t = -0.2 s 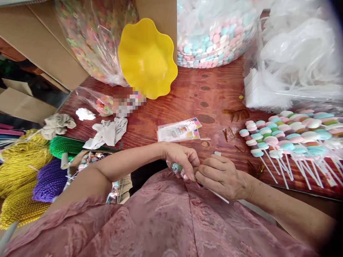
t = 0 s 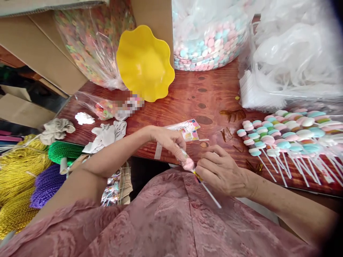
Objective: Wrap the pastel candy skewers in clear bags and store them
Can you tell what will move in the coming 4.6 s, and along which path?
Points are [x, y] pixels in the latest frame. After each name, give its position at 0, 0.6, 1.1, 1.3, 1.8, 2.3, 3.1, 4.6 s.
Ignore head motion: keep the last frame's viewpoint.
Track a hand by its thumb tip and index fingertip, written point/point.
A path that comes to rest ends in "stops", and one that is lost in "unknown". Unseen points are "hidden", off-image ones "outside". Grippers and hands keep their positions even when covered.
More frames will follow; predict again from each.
pastel candy skewer in clear bag: [188, 164] [176, 138] hidden hidden hidden hidden hidden hidden
pastel candy skewer: hidden hidden hidden hidden hidden [284, 147] [238, 153] [241, 136]
left hand: [188, 164]/[187, 155] [182, 147]/[186, 125] [106, 191]/[111, 190] [158, 150]/[159, 150] [183, 134]/[184, 136] [182, 130]/[183, 133] [181, 136]/[181, 139] [184, 134]/[185, 137]
right hand: [197, 169]/[197, 174] [181, 145]/[178, 150] [183, 155]/[179, 157] [200, 151]/[196, 155] [291, 153]/[286, 153] [285, 148]/[282, 154] [260, 156]/[256, 161] [274, 145]/[268, 147]

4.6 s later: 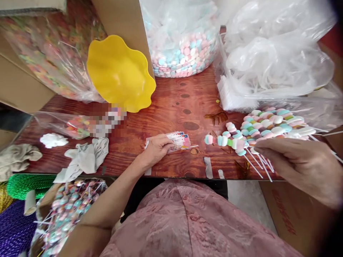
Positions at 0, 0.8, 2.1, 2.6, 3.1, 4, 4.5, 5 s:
pastel candy skewer: [227, 142] [202, 154] [192, 150] [194, 156] [193, 157] [189, 161] [188, 162] [190, 154]
clear printed candy bag: [171, 143] [171, 145] [169, 145] [171, 152] [176, 156] [176, 159] [178, 159] [176, 153]
left hand: [173, 145]/[175, 147] [174, 147]/[177, 149] [172, 147]/[174, 149] [183, 155]/[185, 141] [190, 164]/[183, 160] [193, 171]/[186, 167] [186, 160]/[181, 156] [179, 157]/[178, 155]
right hand: [257, 150]/[252, 152] [230, 161]/[220, 160] [216, 159]/[210, 160] [221, 164]/[213, 162] [218, 164]/[209, 162] [210, 161]/[202, 162] [199, 163]/[200, 169] [210, 154]/[207, 157]

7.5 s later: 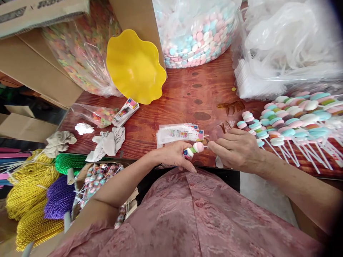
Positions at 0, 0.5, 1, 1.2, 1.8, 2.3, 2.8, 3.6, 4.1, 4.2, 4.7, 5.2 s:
pastel candy skewer: [195, 149] [196, 147] [196, 153] [196, 155] [192, 151] [190, 152] [190, 152] [185, 155] [188, 147] [192, 145] [192, 140] [191, 143]
clear printed candy bag: [186, 153] [186, 148] [183, 155] [185, 155] [186, 151] [186, 153] [186, 153] [185, 156] [187, 148] [191, 146] [191, 140] [191, 143]
left hand: [199, 174]/[190, 161] [191, 159]/[191, 144] [193, 168]/[189, 162] [196, 170]/[187, 162] [192, 155]/[185, 153] [195, 162]/[187, 157] [194, 166]/[188, 159] [195, 171]/[186, 165] [204, 158]/[200, 149] [201, 156]/[201, 144] [201, 141]/[192, 147] [197, 151]/[198, 140]
right hand: [214, 147]/[209, 149] [212, 151]/[212, 155] [221, 153]/[217, 157] [220, 155]/[215, 160] [206, 154]/[207, 159] [203, 153]/[204, 157] [203, 150]/[203, 153] [192, 156]/[190, 158] unknown

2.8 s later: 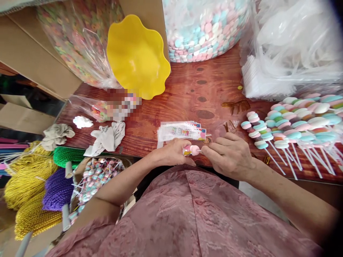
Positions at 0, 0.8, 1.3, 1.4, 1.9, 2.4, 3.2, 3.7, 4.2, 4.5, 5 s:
pastel candy skewer: [192, 151] [187, 154] [190, 146] [194, 144] [195, 139] [195, 142] [196, 147] [193, 155] [186, 158] [181, 171] [183, 167]
clear printed candy bag: [187, 151] [186, 154] [189, 146] [193, 145] [195, 139] [195, 142] [195, 148] [192, 157] [185, 159] [178, 172] [180, 168]
left hand: [195, 165]/[189, 158] [196, 170]/[187, 164] [206, 158]/[203, 149] [204, 156]/[204, 143] [206, 141]/[195, 146] [201, 151]/[202, 140] [193, 142]/[198, 145] [199, 141]/[194, 151] [204, 145]/[197, 152] [206, 166]/[195, 170] [200, 161]/[193, 167]
right hand: [206, 149]/[205, 153] [194, 155]/[192, 157] unknown

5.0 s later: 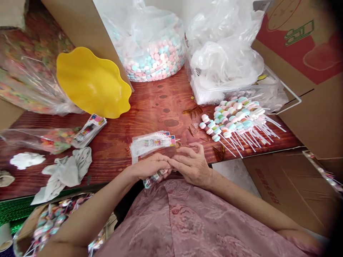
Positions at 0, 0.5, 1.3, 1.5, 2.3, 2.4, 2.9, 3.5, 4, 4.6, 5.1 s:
pastel candy skewer: [158, 177] [165, 162] [170, 151] [167, 158] [166, 160] [168, 157] [169, 174] [166, 178] [167, 163] [189, 150] [170, 156]
clear printed candy bag: [155, 178] [164, 164] [169, 154] [167, 159] [166, 160] [167, 159] [167, 176] [164, 178] [167, 162] [191, 151] [169, 157]
gold twist tie: hidden [204, 140] [176, 144] [172, 147] [173, 151] [173, 150] [183, 161] [184, 176] [175, 171] hidden hidden
left hand: [172, 167]/[168, 174] [175, 159]/[172, 169] [176, 148]/[177, 155] [171, 152]/[170, 160] [172, 152]/[170, 162] [174, 152]/[172, 162] [185, 171]/[183, 174] [182, 187]/[181, 188] [166, 168]/[162, 166] [173, 133]/[175, 121] [178, 148]/[177, 148]
right hand: [177, 165]/[169, 164] [204, 143]/[202, 144] [182, 148]/[176, 149] [174, 148]/[167, 147] [179, 155]/[178, 152] [180, 154]/[181, 155] [189, 168]/[188, 172] [189, 181]/[185, 184] [180, 169]/[182, 172] [176, 149]/[177, 150] [178, 141]/[175, 144]

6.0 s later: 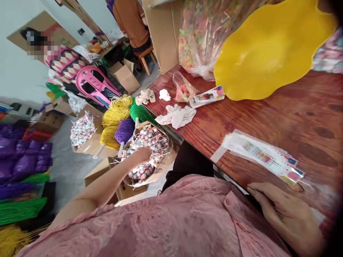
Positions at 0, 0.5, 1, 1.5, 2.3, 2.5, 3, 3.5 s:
pastel candy skewer: hidden hidden hidden hidden outside outside [317, 187] [304, 185]
clear printed candy bag: [258, 156] [258, 156] [258, 156] [265, 154] [263, 155] [265, 156] [263, 155] [268, 160]
left hand: [148, 160]/[149, 161] [276, 170]/[278, 170] [278, 166]/[269, 166] [272, 157]/[265, 160] [264, 153]/[263, 157] [266, 153]/[261, 155] [269, 159]/[263, 159] [274, 167]/[266, 168]
right hand: [256, 193]/[249, 190] [319, 241]/[298, 230] outside unknown

